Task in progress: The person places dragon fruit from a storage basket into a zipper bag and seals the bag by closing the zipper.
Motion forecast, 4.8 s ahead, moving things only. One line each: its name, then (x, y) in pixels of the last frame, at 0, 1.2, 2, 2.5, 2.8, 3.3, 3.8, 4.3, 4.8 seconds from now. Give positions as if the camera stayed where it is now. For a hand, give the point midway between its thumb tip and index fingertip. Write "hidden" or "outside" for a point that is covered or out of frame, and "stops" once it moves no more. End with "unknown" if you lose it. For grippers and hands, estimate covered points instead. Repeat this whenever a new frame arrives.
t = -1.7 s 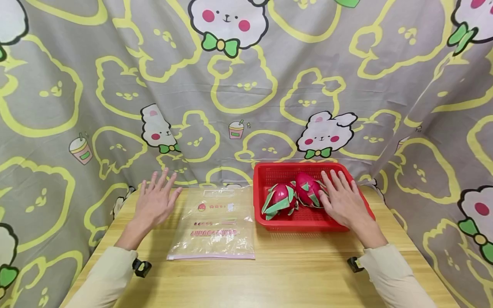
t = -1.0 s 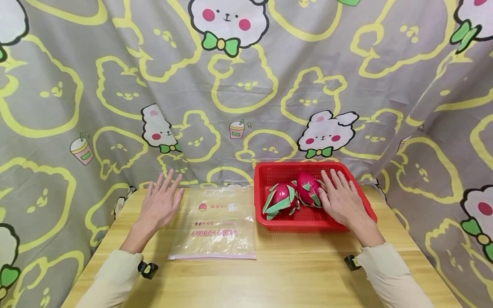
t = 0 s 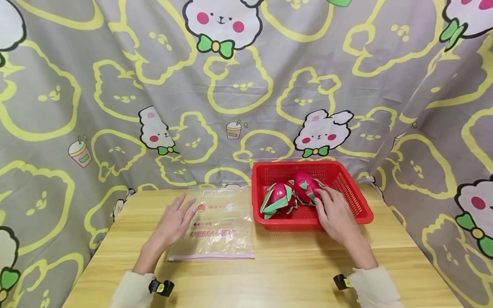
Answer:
clear plastic zipper bag: (214, 223) (214, 223) (218, 223) (223, 224) (215, 220) (201, 206) (192, 204) (185, 219) (170, 220)
left hand: (194, 205) (212, 249) (214, 245) (219, 239) (204, 227) (181, 213) (168, 209) (155, 210) (142, 215)
right hand: (317, 197) (308, 218) stops

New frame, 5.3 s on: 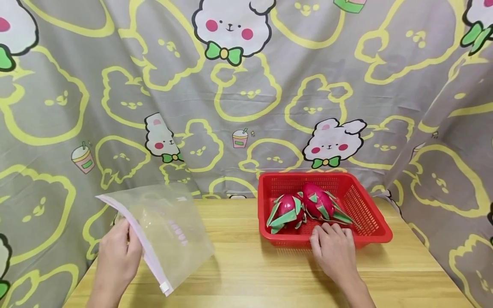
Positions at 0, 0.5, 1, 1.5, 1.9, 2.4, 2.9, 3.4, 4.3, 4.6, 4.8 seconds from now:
clear plastic zipper bag: (164, 233) (197, 241) (191, 239) (207, 236) (216, 252) (212, 249) (193, 229) (208, 227) (208, 217) stops
left hand: (132, 233) (172, 234) (185, 238) (207, 243) (197, 240) (186, 234) (171, 201) (193, 212) (177, 205) (181, 208) (176, 206)
right hand: (319, 238) (290, 227) (241, 236) (222, 252) (241, 247) (242, 246) (238, 246) (234, 228) (244, 221) (245, 216) (247, 214)

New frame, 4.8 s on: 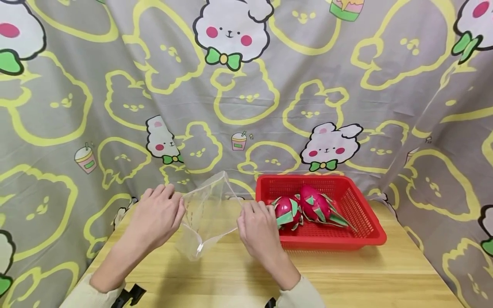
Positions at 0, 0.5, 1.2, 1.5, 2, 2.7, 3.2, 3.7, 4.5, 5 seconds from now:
clear plastic zipper bag: (208, 218) (207, 222) (212, 222) (214, 220) (211, 224) (207, 229) (199, 231) (192, 228) (193, 231) (197, 232)
left hand: (175, 206) (173, 209) (186, 211) (184, 213) (176, 216) (176, 220) (174, 217) (171, 214) (174, 216) (177, 217)
right hand: (244, 215) (245, 218) (244, 216) (245, 216) (248, 216) (241, 220) (240, 218) (275, 195) (279, 208) (277, 205)

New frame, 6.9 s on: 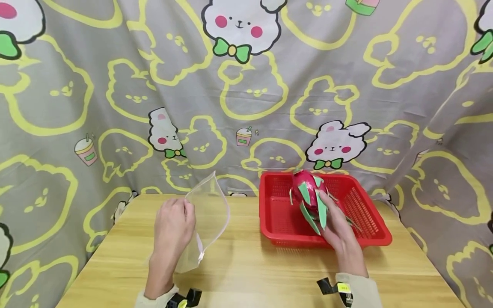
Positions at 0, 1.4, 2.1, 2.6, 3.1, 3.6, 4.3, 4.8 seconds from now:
clear plastic zipper bag: (203, 221) (204, 227) (204, 229) (204, 229) (204, 229) (200, 230) (200, 236) (202, 245)
pink dragon fruit with green leaves: (307, 194) (320, 188) (304, 192) (284, 196) (261, 204) (249, 213) (239, 221) (241, 220)
left hand: (186, 212) (187, 215) (191, 214) (195, 215) (198, 215) (203, 214) (207, 217) (215, 219)
right hand: (319, 194) (335, 196) (314, 200) (294, 203) (272, 209) (260, 213) (244, 222) (246, 216)

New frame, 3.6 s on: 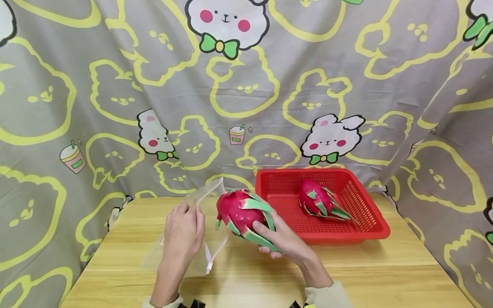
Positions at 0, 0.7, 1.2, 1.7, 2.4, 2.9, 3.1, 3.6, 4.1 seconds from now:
clear plastic zipper bag: (194, 234) (194, 241) (197, 250) (180, 240) (185, 234) (179, 238) (182, 237) (175, 239) (181, 237)
pink dragon fruit with green leaves: (243, 215) (233, 224) (235, 222) (233, 226) (233, 225) (226, 228) (229, 227) (227, 232) (225, 227)
left hand: (197, 217) (201, 220) (210, 222) (211, 221) (214, 222) (209, 218) (211, 212) (210, 215) (210, 226)
right hand: (255, 213) (239, 224) (241, 217) (238, 221) (240, 218) (237, 223) (238, 220) (236, 234) (236, 230)

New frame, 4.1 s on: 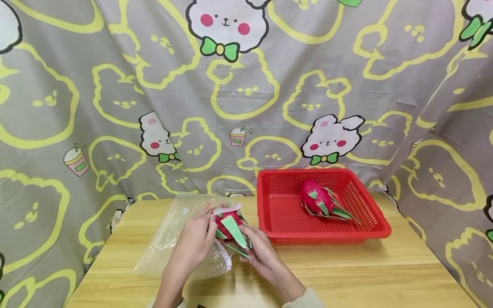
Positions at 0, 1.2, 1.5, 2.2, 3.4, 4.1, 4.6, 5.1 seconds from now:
clear plastic zipper bag: (183, 238) (196, 227) (195, 227) (194, 227) (210, 240) (204, 250) (206, 247) (211, 236)
pink dragon fruit with green leaves: (227, 228) (221, 230) (219, 228) (217, 230) (212, 245) (206, 254) (209, 249) (212, 242)
left hand: (213, 226) (210, 227) (209, 225) (205, 225) (177, 222) (182, 226) (185, 228) (187, 223)
right hand: (238, 230) (231, 234) (233, 236) (243, 248) (247, 236) (239, 238) (230, 223) (231, 201)

